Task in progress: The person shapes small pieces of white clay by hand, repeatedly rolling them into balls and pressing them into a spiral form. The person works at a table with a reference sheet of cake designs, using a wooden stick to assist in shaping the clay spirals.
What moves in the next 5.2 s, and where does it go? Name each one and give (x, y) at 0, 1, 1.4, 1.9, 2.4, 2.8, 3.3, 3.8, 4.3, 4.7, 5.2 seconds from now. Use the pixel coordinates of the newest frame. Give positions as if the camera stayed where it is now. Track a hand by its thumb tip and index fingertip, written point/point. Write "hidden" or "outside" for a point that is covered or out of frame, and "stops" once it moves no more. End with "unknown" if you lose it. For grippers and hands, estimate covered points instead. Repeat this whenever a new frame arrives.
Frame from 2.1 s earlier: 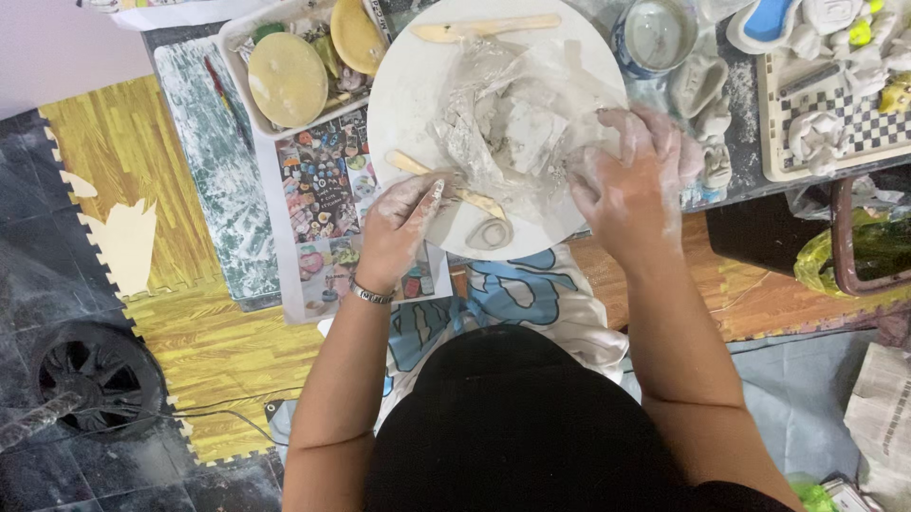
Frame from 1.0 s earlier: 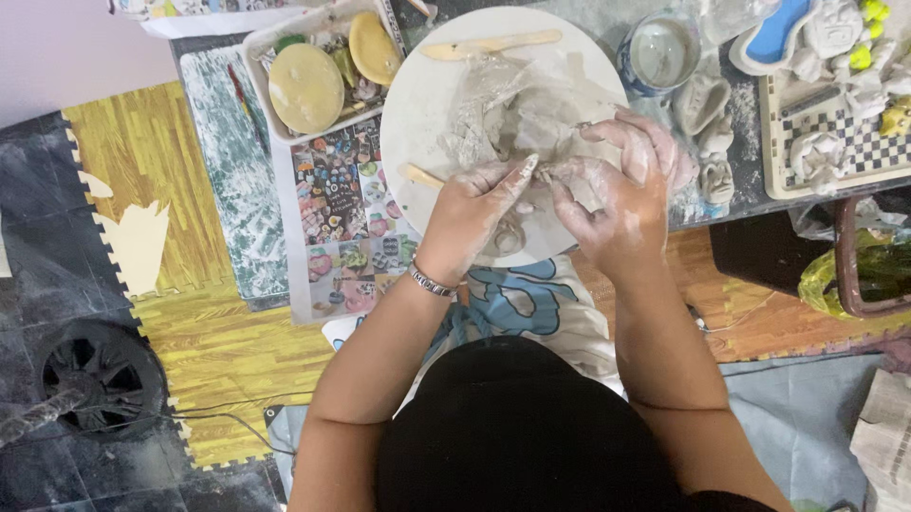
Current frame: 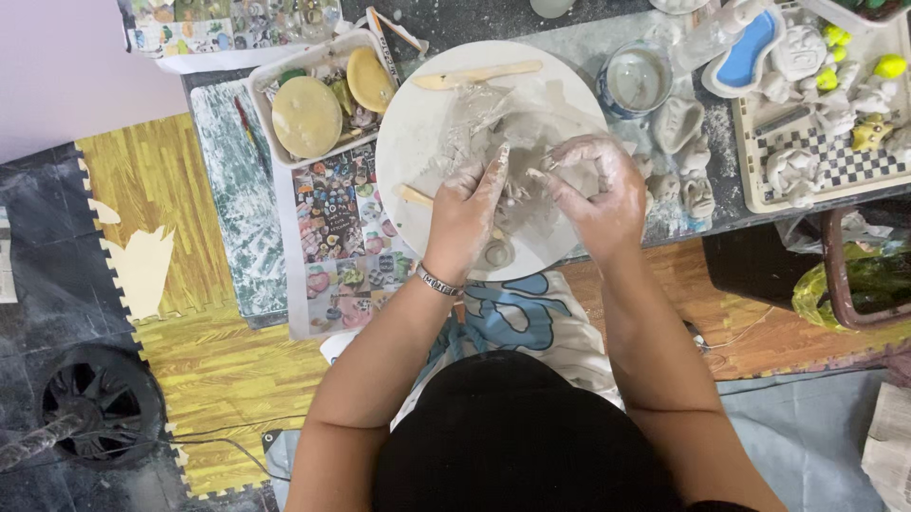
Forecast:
small piece of white clay: (518, 165) (523, 161) (511, 167) (514, 179) (517, 179) (525, 165) (509, 165) (521, 160) (512, 185) (505, 204) (452, 219)
left hand: (502, 163)/(515, 176) (498, 170)/(501, 166) (485, 162)/(497, 186) (512, 176)/(523, 190) (511, 175)/(525, 181) (508, 166)/(506, 165) (497, 160)/(512, 172) (501, 164)/(510, 161) (475, 170)/(486, 172) (503, 209)/(513, 209) (438, 209)/(453, 208)
right hand: (541, 179)/(566, 166) (547, 186)/(550, 156) (544, 182)/(550, 161) (514, 203)/(520, 174) (521, 201)/(529, 175) (538, 179)/(542, 161) (517, 196)/(526, 148) (540, 166)/(541, 151) (532, 171)/(542, 152) (515, 226)/(515, 192) (534, 160)/(541, 149)

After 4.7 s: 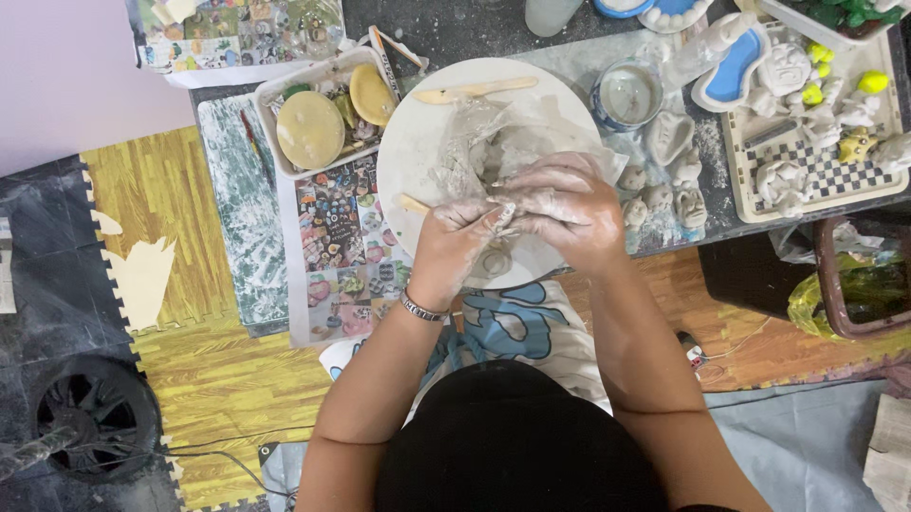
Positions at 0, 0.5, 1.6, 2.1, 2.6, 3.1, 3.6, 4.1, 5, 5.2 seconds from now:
small piece of white clay: (504, 210) (453, 228) (443, 217) (450, 214) (445, 215) (457, 214) (474, 214) (483, 245) (500, 304) (512, 300)
left hand: (501, 216)/(511, 216) (439, 218)/(454, 218) (429, 218)/(441, 212) (437, 217)/(443, 210) (437, 215)/(445, 209) (409, 204)/(428, 199) (471, 213)/(488, 215) (486, 258)/(497, 251) (501, 302)/(513, 288) (511, 297)/(520, 285)
right hand: (513, 230)/(512, 197) (530, 167)/(537, 158) outside outside unknown

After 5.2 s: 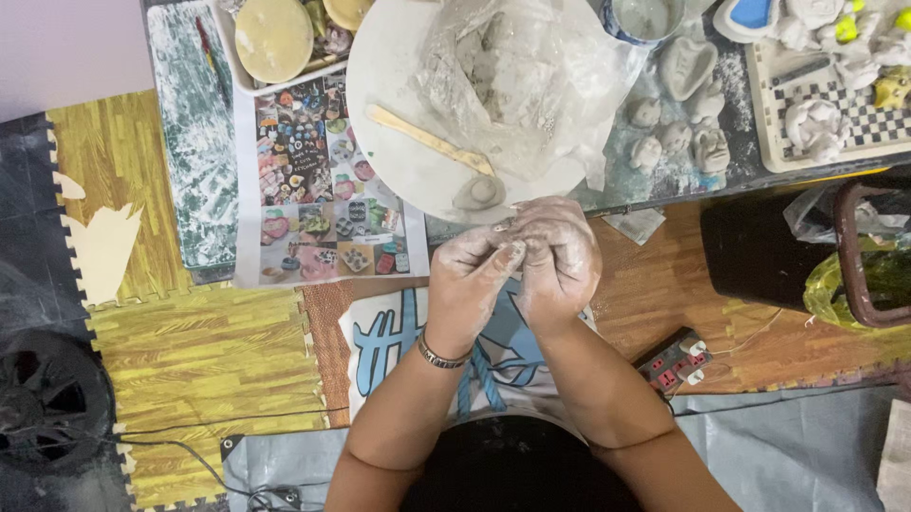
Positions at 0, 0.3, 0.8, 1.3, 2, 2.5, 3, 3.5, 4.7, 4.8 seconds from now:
small piece of white clay: (512, 247) (499, 243) (493, 245) (490, 269) (500, 283) (503, 282) (501, 269) (492, 262) stops
left hand: (512, 248)/(521, 239) (481, 242)/(504, 234) (464, 252)/(488, 245) (484, 263)/(507, 264) (486, 288)/(493, 280) (493, 288)/(495, 280) (495, 282)/(496, 272) (469, 268)/(492, 259) (468, 259)/(486, 262) (472, 260)/(490, 261)
right hand: (528, 235)/(525, 237) (508, 230)/(523, 224) (526, 232)/(532, 228) (496, 275)/(493, 251) (503, 298)/(500, 264) (507, 293)/(501, 263) (506, 269)/(504, 251) (520, 260)/(539, 257) (540, 176)/(561, 163) (521, 212)/(552, 198)

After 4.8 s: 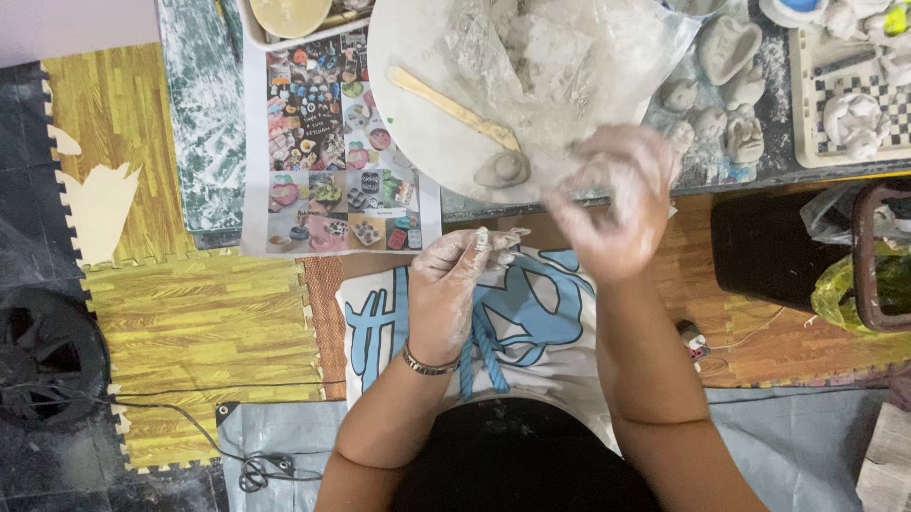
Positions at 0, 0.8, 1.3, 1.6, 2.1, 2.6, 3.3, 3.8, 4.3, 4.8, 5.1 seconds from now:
small piece of white clay: (498, 245) (494, 260) (495, 266) (495, 262) (496, 265) (492, 263) (487, 260) hidden hidden hidden hidden
left hand: (480, 239)/(499, 240) (477, 272)/(499, 269) (483, 272)/(497, 269) (485, 275)/(498, 267) (486, 276)/(499, 265) (499, 290)/(503, 268) (464, 262)/(490, 256) (366, 260)/(422, 165) (345, 267)/(392, 169) (347, 269)/(385, 175) (348, 274)/(373, 180)
right hand: (538, 189)/(573, 176) (509, 276)/(501, 245) (507, 281)/(502, 251) (504, 273)/(503, 247) (498, 263)/(495, 245) (505, 265)/(500, 251) (505, 282)/(522, 259) (469, 317)/(460, 262) (488, 392)/(471, 322) (483, 397)/(490, 345) (473, 388)/(460, 325)

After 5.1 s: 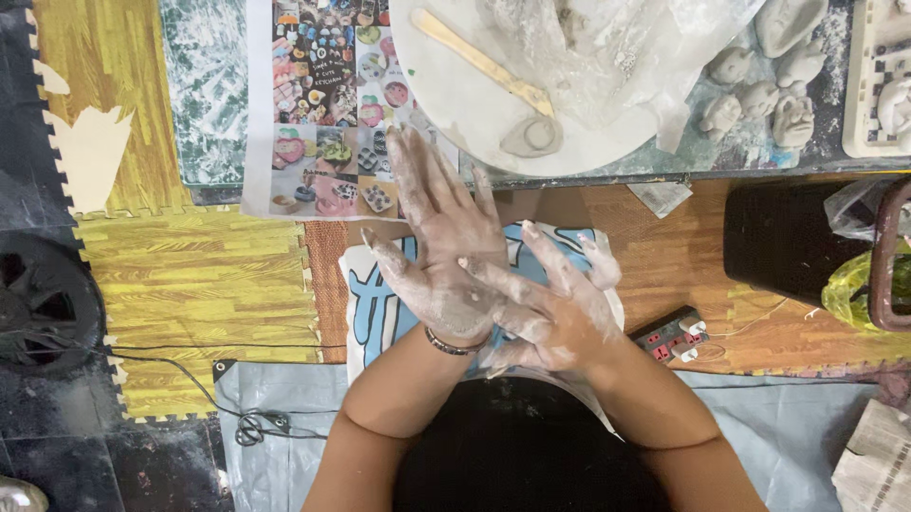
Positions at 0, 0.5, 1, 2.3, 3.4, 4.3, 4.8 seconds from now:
left hand: (360, 239)/(391, 135) (374, 274)/(432, 158) (382, 273)/(443, 170) (468, 261)/(497, 212) (541, 273)/(528, 263) (485, 236)/(496, 230) (502, 254)/(498, 252)
right hand: (483, 368)/(475, 303) (511, 325)/(549, 179) (498, 319)/(529, 182) (527, 294)/(609, 201) (534, 285)/(559, 237) (648, 55)/(649, 27) (616, 66)/(648, 35)

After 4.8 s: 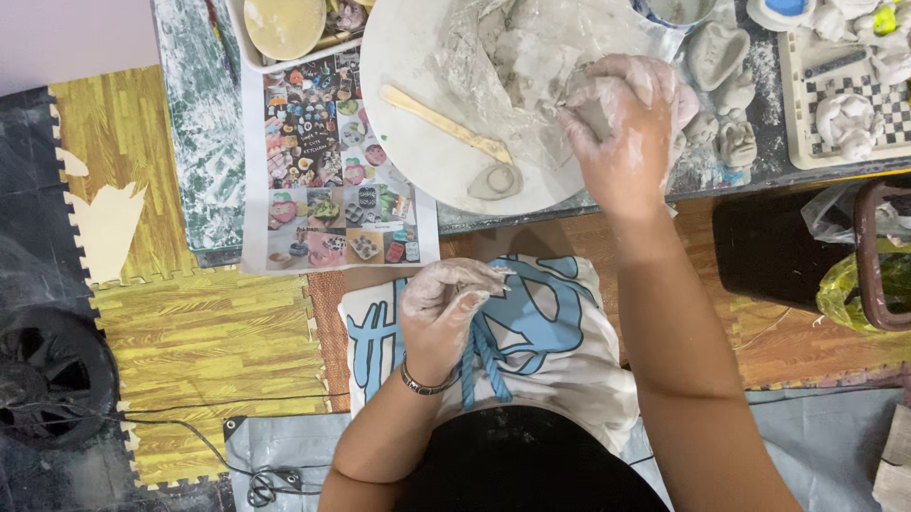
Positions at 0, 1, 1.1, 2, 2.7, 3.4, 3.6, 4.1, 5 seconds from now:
left hand: (481, 291)/(478, 290) (475, 279)/(483, 266) (476, 279)/(482, 267) (519, 317)/(520, 238) (556, 380)/(548, 259) (400, 255)/(480, 185) (387, 260)/(473, 186) (382, 267)/(471, 191) (369, 270)/(458, 190)
right hand: (564, 120)/(585, 94) (570, 109)/(590, 82) (567, 108)/(590, 80) (608, 245)/(576, 155) (651, 264)/(644, 176) (462, 285)/(492, 198) (467, 308)/(508, 226) (475, 311)/(512, 208) (518, 367)/(516, 272)

